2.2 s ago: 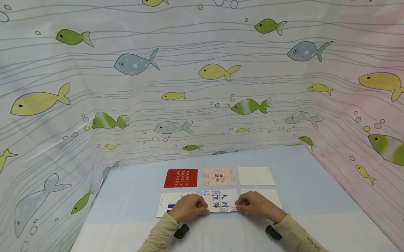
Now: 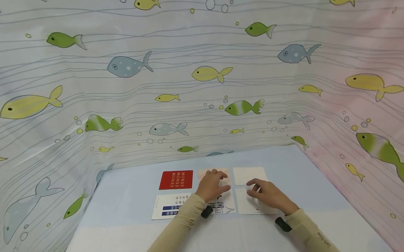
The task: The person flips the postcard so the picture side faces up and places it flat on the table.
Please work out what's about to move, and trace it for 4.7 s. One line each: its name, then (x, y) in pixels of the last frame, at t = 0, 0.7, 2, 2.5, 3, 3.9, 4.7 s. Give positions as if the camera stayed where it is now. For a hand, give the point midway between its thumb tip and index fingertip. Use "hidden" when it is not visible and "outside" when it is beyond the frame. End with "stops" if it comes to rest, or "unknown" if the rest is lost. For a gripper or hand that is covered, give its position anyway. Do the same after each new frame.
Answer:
left hand: (225, 183) (235, 176) (234, 175) (231, 168) (234, 169) (234, 170) (237, 172)
right hand: (244, 190) (261, 176) (262, 175) (262, 174) (264, 172) stops

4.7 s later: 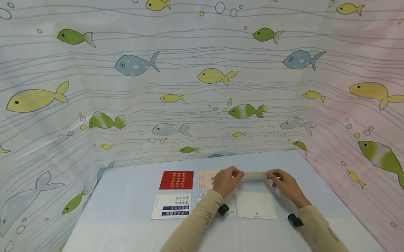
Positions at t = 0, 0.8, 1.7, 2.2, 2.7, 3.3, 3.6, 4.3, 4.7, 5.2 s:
left hand: (239, 175) (240, 184) (238, 189) (239, 187) (239, 185) (238, 185) (238, 185) (237, 185) (236, 191) (237, 198)
right hand: (265, 175) (265, 182) (264, 187) (264, 184) (264, 183) (264, 183) (264, 183) (265, 189) (265, 197) (265, 201)

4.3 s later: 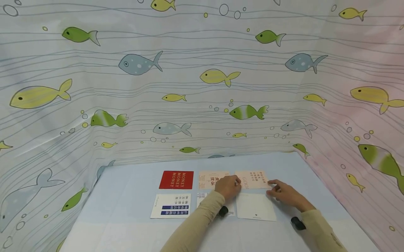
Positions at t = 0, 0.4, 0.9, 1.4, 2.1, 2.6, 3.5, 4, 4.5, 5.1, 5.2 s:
white postcard with blue calligraphy and white back: (256, 206) (256, 206) (256, 206) (256, 206) (256, 206) (256, 204) (256, 204) (256, 201) (255, 200) (254, 195) (254, 195)
left hand: (237, 185) (236, 191) (236, 199) (237, 199) (235, 196) (237, 194) (238, 196) (237, 195) (236, 192) (237, 188) (237, 187)
right hand: (265, 190) (265, 198) (264, 202) (264, 204) (265, 203) (267, 202) (267, 200) (268, 198) (267, 197) (267, 192) (267, 192)

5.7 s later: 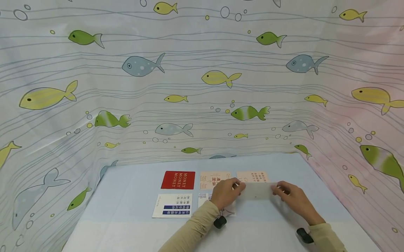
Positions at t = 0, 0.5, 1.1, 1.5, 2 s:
white postcard with blue calligraphy and white back: (257, 191) (260, 191) (261, 194) (261, 197) (261, 202)
left hand: (241, 188) (244, 192) (249, 201) (250, 206) (247, 212)
right hand: (269, 189) (270, 190) (273, 195) (273, 200) (272, 207)

